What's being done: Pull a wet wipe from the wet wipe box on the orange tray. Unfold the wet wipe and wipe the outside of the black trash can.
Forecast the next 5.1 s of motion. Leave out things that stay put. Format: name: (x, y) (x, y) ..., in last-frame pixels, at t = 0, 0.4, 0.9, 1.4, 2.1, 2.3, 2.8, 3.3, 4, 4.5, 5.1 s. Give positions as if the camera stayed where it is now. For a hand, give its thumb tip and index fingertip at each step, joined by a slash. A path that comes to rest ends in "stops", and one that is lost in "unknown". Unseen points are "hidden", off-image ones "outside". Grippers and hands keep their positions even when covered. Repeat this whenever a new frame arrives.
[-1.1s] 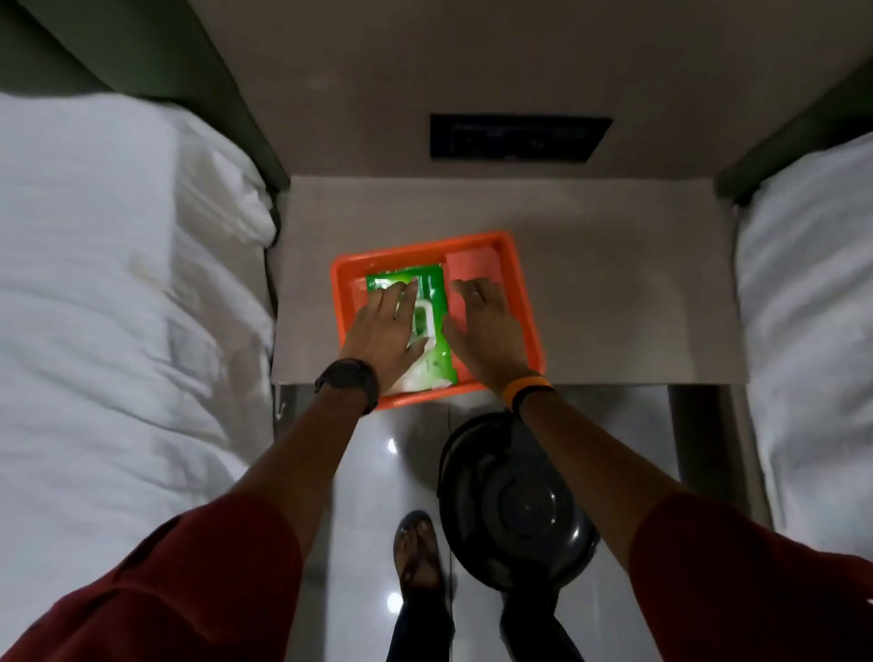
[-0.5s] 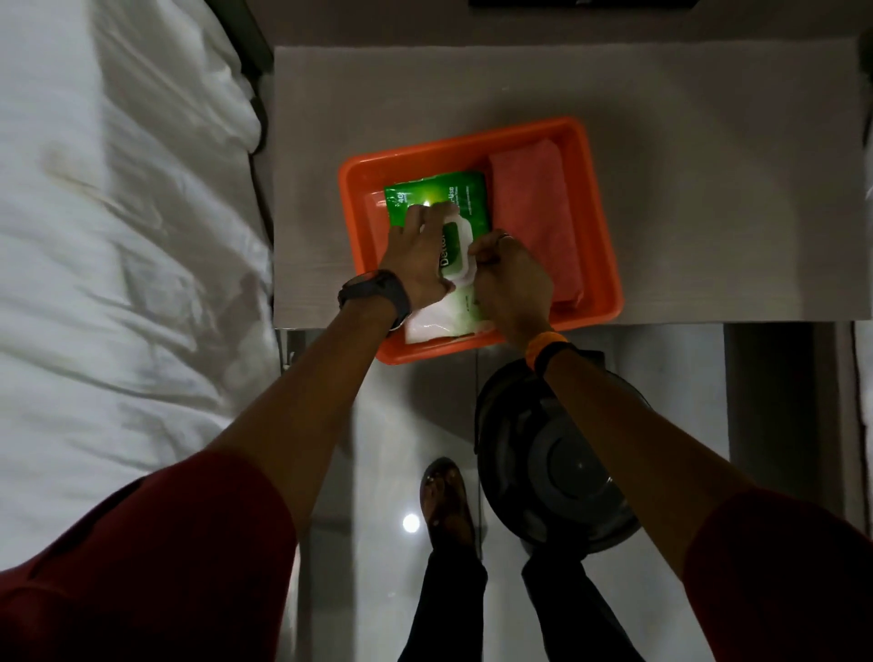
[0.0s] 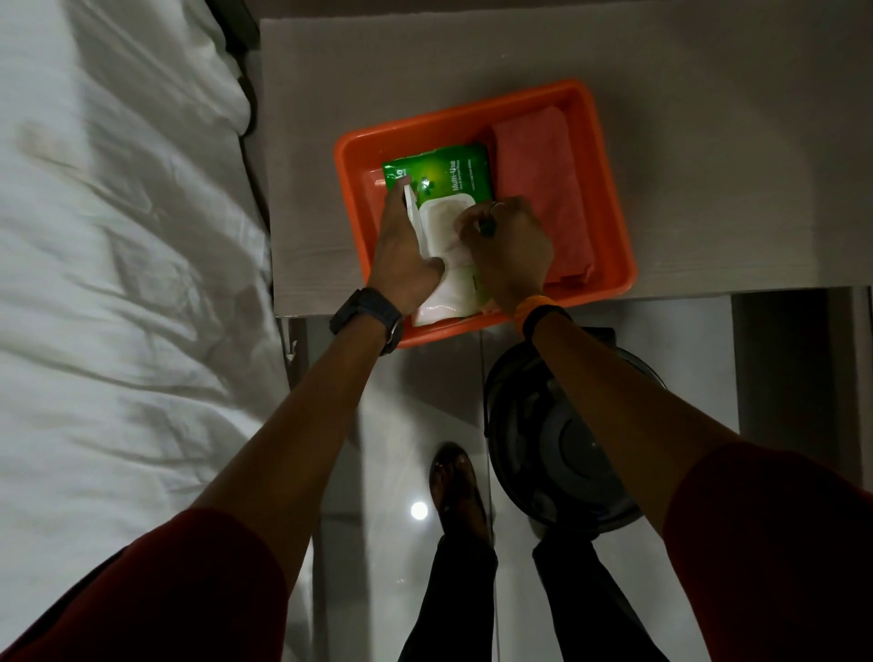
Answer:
white wet wipe: hidden (468, 206) (545, 247) (644, 327) (752, 425) (754, 417) (757, 417) (718, 437) (600, 391) (617, 457) (605, 427)
black pedal trash can with lid: (573, 437) (573, 437) (573, 437) (573, 437) (573, 437) (573, 437) (553, 420) (555, 440) (565, 433) (558, 464) (551, 457)
left hand: (439, 267)/(403, 188) (434, 268)/(412, 189) (457, 274)/(456, 257) (611, 311)/(618, 302) (721, 420)/(714, 416) (727, 423)/(734, 424) (687, 431)/(678, 396) (637, 494)/(644, 451) (596, 505)/(606, 461) (603, 506)/(610, 461) (593, 473)/(572, 425)
right hand: (464, 220)/(468, 220) (471, 214)/(485, 216) (552, 253)/(556, 251) (675, 333)/(664, 334) (757, 435)/(758, 421) (775, 424)/(757, 414) (776, 422)/(771, 411) (718, 452)/(725, 440) (597, 423)/(581, 395) (619, 492)/(604, 452) (620, 447)/(610, 415)

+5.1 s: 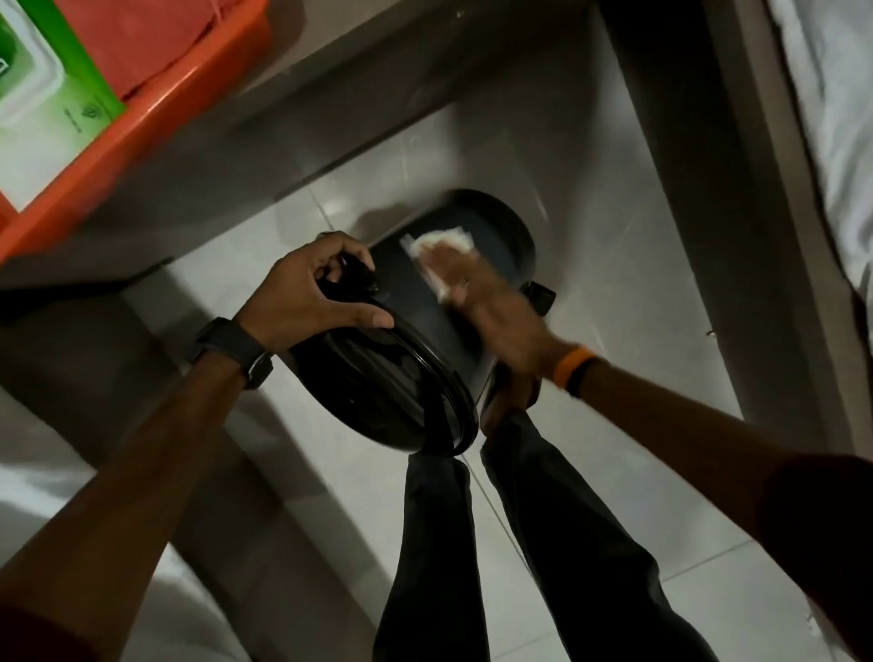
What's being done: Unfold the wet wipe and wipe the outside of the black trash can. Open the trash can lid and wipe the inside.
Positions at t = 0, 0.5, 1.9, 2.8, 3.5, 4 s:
white wet wipe: (441, 257) (489, 231) (487, 249) (492, 253) (512, 230) (526, 324)
black pedal trash can with lid: (413, 322) (416, 320) (417, 327) (422, 307) (376, 261) (403, 259)
left hand: (396, 321)/(375, 272) (394, 272)/(358, 218) (407, 208)/(394, 242) (399, 222)/(380, 265) (484, 245)/(454, 259) (495, 353)/(490, 248)
right hand: (463, 272)/(445, 239) (489, 256)/(484, 223) (491, 256)/(462, 232) (493, 279)/(494, 241) (506, 245)/(488, 251) (536, 321)/(535, 316)

